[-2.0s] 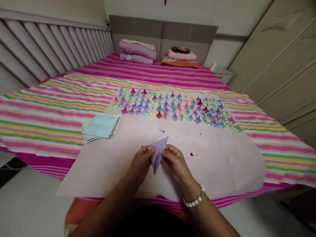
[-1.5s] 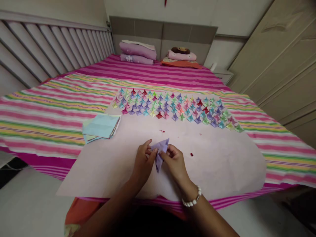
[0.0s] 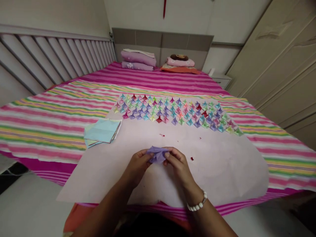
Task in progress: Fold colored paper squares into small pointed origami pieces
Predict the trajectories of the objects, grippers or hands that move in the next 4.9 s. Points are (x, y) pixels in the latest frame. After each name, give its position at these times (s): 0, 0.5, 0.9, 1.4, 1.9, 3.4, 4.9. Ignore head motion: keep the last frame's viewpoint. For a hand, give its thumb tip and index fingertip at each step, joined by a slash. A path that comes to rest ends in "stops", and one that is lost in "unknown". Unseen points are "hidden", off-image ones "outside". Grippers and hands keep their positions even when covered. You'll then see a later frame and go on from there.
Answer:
left hand: (155, 153)/(160, 151) (153, 148)/(159, 150) (160, 155)/(160, 157) (156, 145)/(156, 149) (160, 152)/(160, 155) (162, 153)/(165, 154) (162, 154)/(165, 149)
right hand: (166, 154)/(162, 151) (163, 154)/(164, 155) (161, 155)/(161, 158) (157, 162)/(161, 166) (160, 154)/(161, 155) (167, 151)/(167, 154) (162, 158)/(164, 158)

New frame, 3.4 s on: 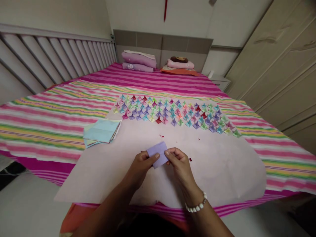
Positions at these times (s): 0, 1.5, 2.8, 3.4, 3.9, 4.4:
left hand: (161, 153)/(164, 154) (161, 154)/(164, 150) (161, 156)/(164, 151) (160, 153)/(164, 148) (159, 155)/(160, 149) (158, 159)/(161, 152)
right hand: (165, 151)/(165, 154) (161, 158)/(162, 158) stops

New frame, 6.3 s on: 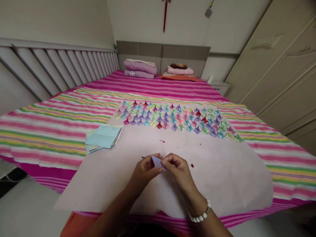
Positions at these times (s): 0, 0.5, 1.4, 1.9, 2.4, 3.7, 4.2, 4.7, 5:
lavender origami paper: (158, 162) (161, 163) (161, 165) (160, 162) (159, 163) (164, 164) (160, 160) (161, 163) (159, 164)
left hand: (162, 166)/(161, 159) (158, 162)/(159, 165) (160, 163)/(157, 162) (161, 164)/(159, 159) (156, 166)/(159, 162) (160, 170)/(167, 165) (159, 164)/(161, 164) (161, 162)/(161, 163) (161, 160)/(156, 153)
right hand: (162, 161)/(164, 165) (165, 159)/(164, 162) (162, 164)/(162, 164) (163, 163)/(160, 164) (165, 165)/(159, 162) (166, 161)/(166, 159) (163, 161)/(162, 161) (160, 164)/(164, 166) (157, 168)/(161, 170)

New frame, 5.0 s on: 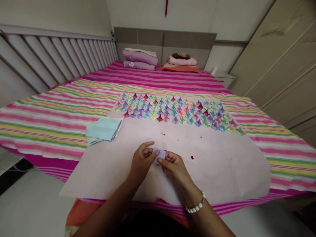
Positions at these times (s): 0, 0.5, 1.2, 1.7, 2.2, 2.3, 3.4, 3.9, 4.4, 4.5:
left hand: (161, 152)/(156, 145) (157, 147)/(154, 158) (163, 159)/(155, 148) (159, 158)/(160, 156) (161, 159)/(158, 158) (161, 159)/(158, 157) (159, 159)/(159, 163) (157, 155)/(158, 156) (158, 159)/(160, 158) (159, 161)/(159, 158)
right hand: (157, 159)/(161, 162) (156, 163)/(162, 166) (161, 158)/(164, 160) (163, 158)/(163, 154) (164, 159)/(162, 157) (163, 158)/(162, 157) (161, 157)/(161, 160) (161, 157)/(165, 161) (165, 154)/(163, 159) (164, 155)/(164, 161)

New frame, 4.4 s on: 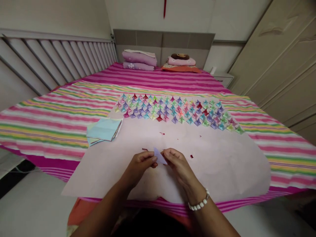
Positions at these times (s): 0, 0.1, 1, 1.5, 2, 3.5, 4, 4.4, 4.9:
lavender origami paper: (159, 157) (161, 158) (161, 154) (162, 155) (163, 154) (158, 152) (156, 140) (150, 118) (148, 120)
left hand: (157, 158)/(160, 157) (158, 159)/(158, 157) (162, 158)/(162, 151) (159, 157)/(161, 148) (162, 160)/(165, 154) (157, 146)/(153, 157) (157, 134)/(155, 141) (151, 116)/(151, 121) (147, 117)/(147, 123)
right hand: (164, 152)/(163, 157) (163, 154)/(164, 159) (161, 156)/(160, 157) (163, 155)/(161, 153) (163, 153)/(161, 153) (156, 154)/(159, 163) (152, 140)/(156, 148) (147, 120)/(151, 126) (145, 120)/(149, 127)

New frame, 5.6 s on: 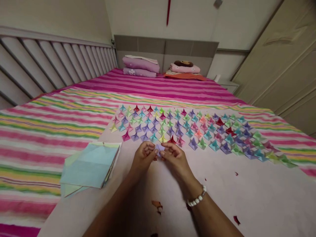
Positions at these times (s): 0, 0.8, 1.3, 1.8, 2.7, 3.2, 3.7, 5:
left hand: (159, 150)/(154, 148) (162, 153)/(159, 150) (158, 153)/(159, 152) (162, 153)/(158, 153) (162, 152)/(160, 154) (161, 151)/(159, 154) (161, 154)/(164, 147) (159, 151)/(160, 150)
right hand: (161, 152)/(161, 146) (162, 153)/(163, 150) (163, 153)/(163, 152) (163, 154)/(163, 152) (162, 154)/(164, 146) (161, 153)/(164, 148) (161, 152)/(163, 154) (162, 152)/(165, 148)

